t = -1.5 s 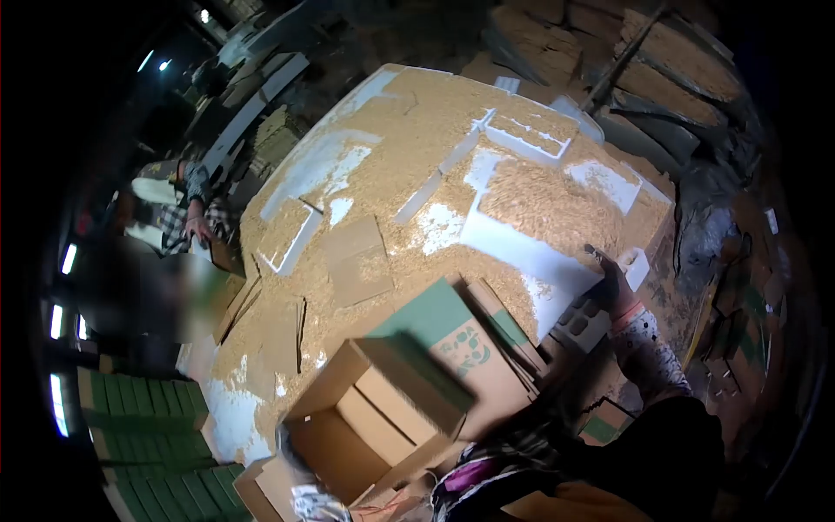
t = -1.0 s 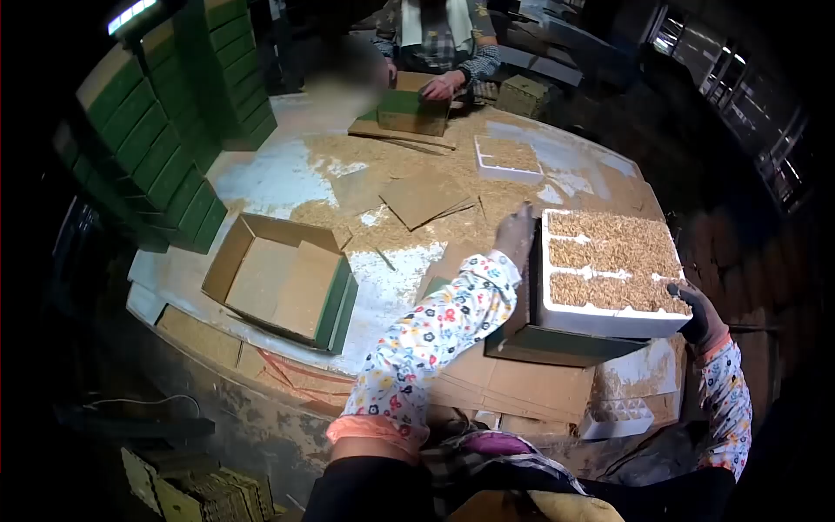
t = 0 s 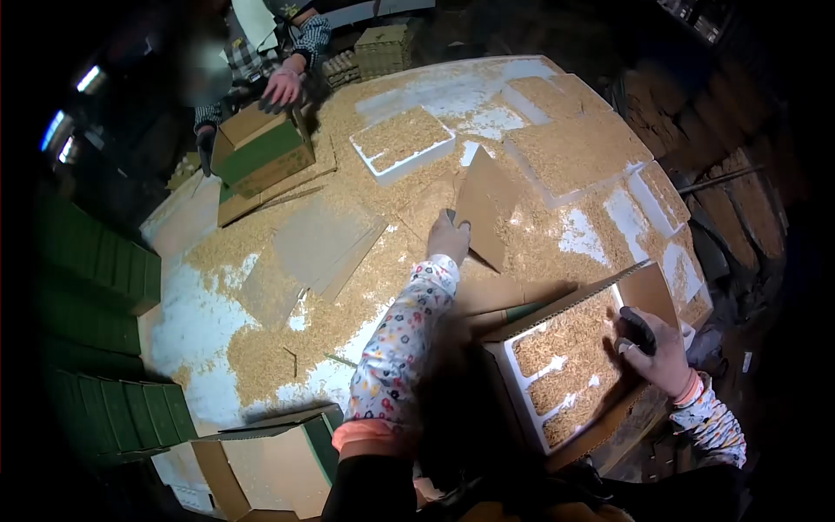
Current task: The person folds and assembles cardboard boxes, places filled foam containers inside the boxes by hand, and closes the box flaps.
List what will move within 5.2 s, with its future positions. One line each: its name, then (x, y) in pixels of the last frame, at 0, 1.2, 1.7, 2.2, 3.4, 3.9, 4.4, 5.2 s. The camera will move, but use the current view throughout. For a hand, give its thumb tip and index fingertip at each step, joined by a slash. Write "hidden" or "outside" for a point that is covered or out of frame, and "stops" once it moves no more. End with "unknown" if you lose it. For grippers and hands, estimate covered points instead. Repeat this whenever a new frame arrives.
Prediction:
green and brown cardboard box: (581, 365) (548, 346) (300, 453) (241, 442) (220, 439) stops
green and brown cardboard box: hidden hidden outside outside (685, 463) (722, 501) (712, 451) (702, 457)
brown cardboard sheet: (483, 209) (571, 367) (278, 493) (220, 485) stops
left hand: (470, 225)/(453, 215) (522, 399)/(483, 380) (229, 514)/(241, 497) (270, 499)/(257, 496) (606, 434)/(553, 440) outside (623, 500)/(591, 450) (467, 458)/(496, 446)
right hand: (625, 354)/(628, 324) (639, 338)/(623, 317) (384, 506)/(367, 492) (260, 479)/(262, 438) (675, 256)/(672, 255) (734, 316)/(737, 267) (628, 338)/(623, 268) (709, 344)/(666, 306)

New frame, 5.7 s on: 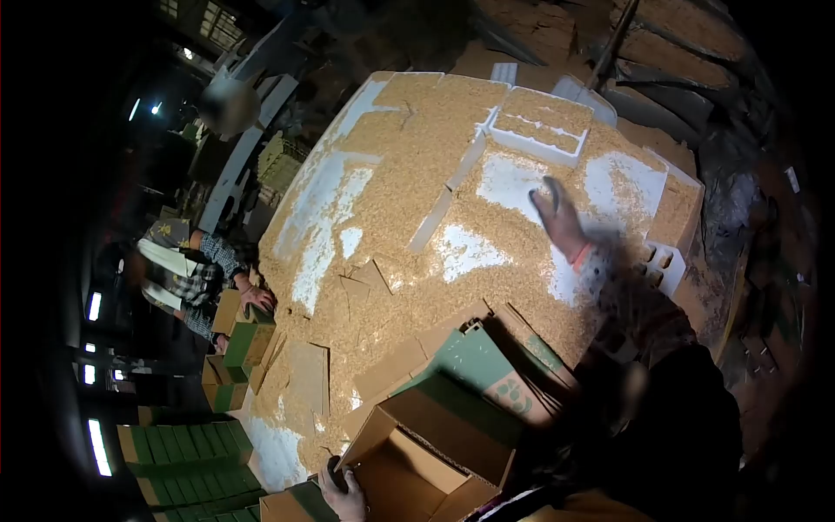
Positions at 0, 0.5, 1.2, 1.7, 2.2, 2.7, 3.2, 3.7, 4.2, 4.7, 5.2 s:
green and brown cardboard box: (424, 450) (423, 442) (409, 464) (385, 455) (356, 476) (381, 474) (412, 425) (315, 515) outside outside outside
green and brown cardboard box: hidden hidden hidden hidden hidden hidden hidden hidden outside (423, 485) (378, 520)
white foam tray filled with husks: (539, 127) (536, 129) (361, 422) (424, 426) (392, 448) hidden hidden hidden hidden hidden hidden
brown cardboard sheet: (292, 419) (292, 419) (292, 419) (289, 400) (288, 377) (367, 469) (416, 434) (287, 514) outside hidden hidden
left hand: (346, 472)/(333, 460) (342, 456)/(329, 445) (302, 407)/(313, 397) (313, 395)/(291, 395) (293, 389)/(292, 381) (431, 503)/(414, 468) (393, 461)/(379, 458) outside outside (412, 495)/(391, 489) (294, 510)/(304, 516)
right hand: (532, 195)/(546, 178) (559, 142)/(564, 137) (429, 448)/(375, 424) (438, 433)/(437, 407) (423, 455)/(418, 426) (421, 470)/(411, 429) (451, 393)/(451, 351) (351, 509)/(350, 489) outside (508, 472)/(526, 426) (403, 429)/(398, 383)

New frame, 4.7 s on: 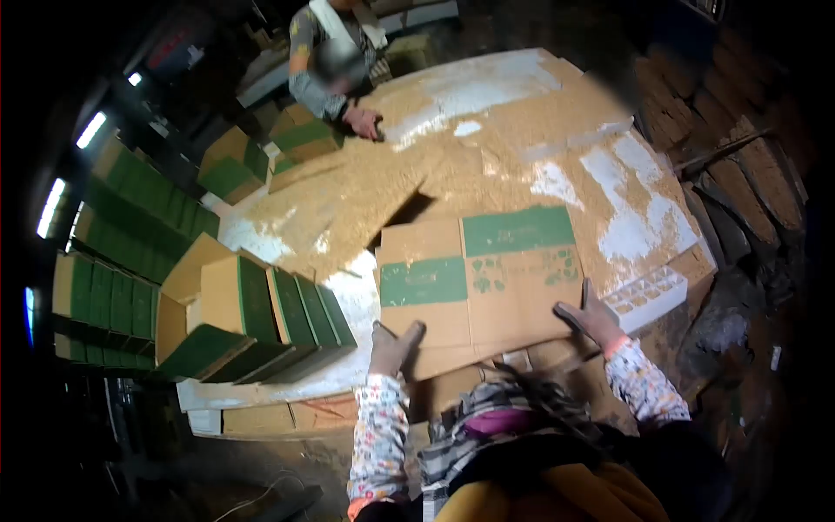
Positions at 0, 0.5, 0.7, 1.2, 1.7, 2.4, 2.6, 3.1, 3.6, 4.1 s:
green and brown cardboard box: (480, 287) (502, 239) (506, 257) (496, 278) (507, 234) (491, 198) (483, 193) (472, 250) (477, 263) (476, 212)
white foam tray filled with husks: (541, 137) (541, 137) (541, 137) (541, 137) (541, 137) (547, 132) (551, 150) (527, 144) (487, 201) (489, 206)
brown cardboard sheet: (391, 215) (391, 215) (391, 215) (391, 215) (391, 215) (391, 215) (391, 215) (391, 215) (391, 215) (400, 199)
left hand: (415, 329)/(382, 322) (359, 215)/(346, 240) (501, 301)/(474, 300) (458, 276)/(399, 243) (411, 319)/(409, 287) (405, 238)/(397, 230) (404, 237)/(395, 229) (374, 251)/(372, 245) (409, 180)/(416, 179) (392, 229)/(385, 222)
right hand: (560, 308)/(580, 285) (582, 165)/(591, 143) (507, 198)/(542, 148) (545, 313)/(536, 244) (544, 204)/(543, 199) (528, 153)/(532, 166) (550, 164)/(553, 172) (578, 151)/(558, 154) (567, 209)/(548, 183) (552, 189)/(558, 172)

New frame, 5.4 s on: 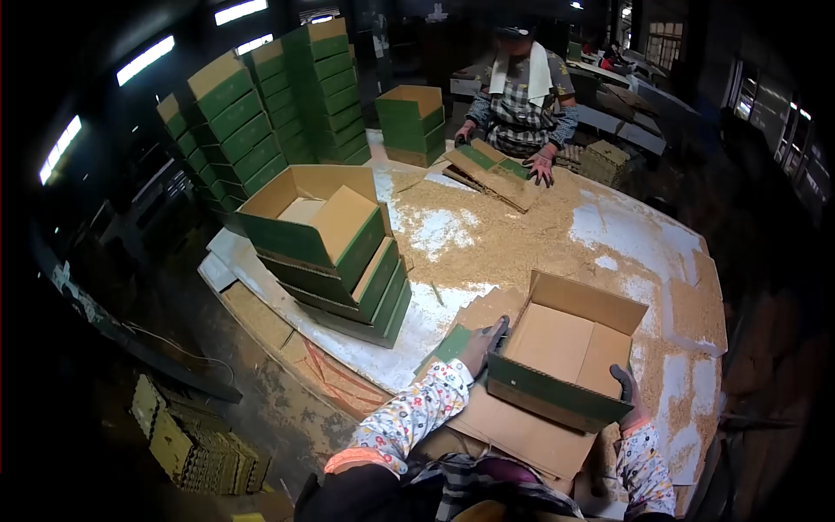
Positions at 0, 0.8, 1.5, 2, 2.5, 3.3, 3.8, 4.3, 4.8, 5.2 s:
green and brown cardboard box: (564, 352) (310, 189) (301, 187) stops
green and brown cardboard box: (502, 418) (502, 418) (561, 380) (525, 425) (550, 397) (556, 397) (541, 356) (508, 364) (553, 364) (572, 380)
left hand: (505, 329)/(504, 331) (248, 244)/(250, 244) (385, 262)/(392, 255) (401, 300)/(405, 277) (362, 287)/(355, 257) (545, 384)/(514, 373) (528, 407)/(531, 397) (474, 407)/(486, 383) (508, 439)/(539, 443) (538, 390)/(531, 322)
right hand: (614, 370)/(605, 360) (344, 232)/(356, 222) (663, 447)/(677, 413) outside (669, 479)/(699, 438) (627, 381)/(644, 354) (613, 334)/(626, 315) (601, 305)/(609, 284) (592, 327)/(631, 303) (649, 274)/(630, 269)

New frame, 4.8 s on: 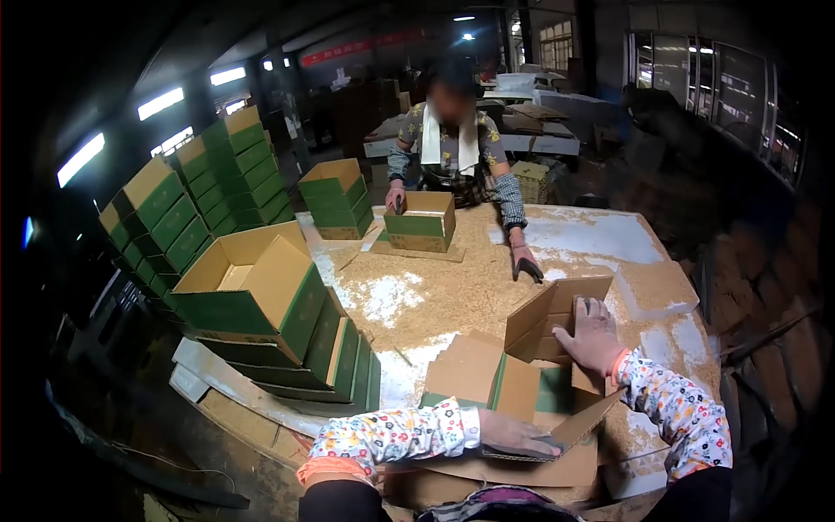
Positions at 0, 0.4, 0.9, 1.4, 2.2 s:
green and brown cardboard box: (535, 378) (559, 385) (546, 409) (533, 377) (546, 379)
left hand: (522, 457)/(551, 450) (531, 405)/(500, 350) (519, 396)/(511, 388) (503, 351)/(487, 317) (518, 335)/(519, 309)
right hand: (558, 334)/(585, 299) (589, 268)/(572, 271) (641, 371)/(649, 359) (585, 377)/(580, 362) (645, 314)/(641, 321)

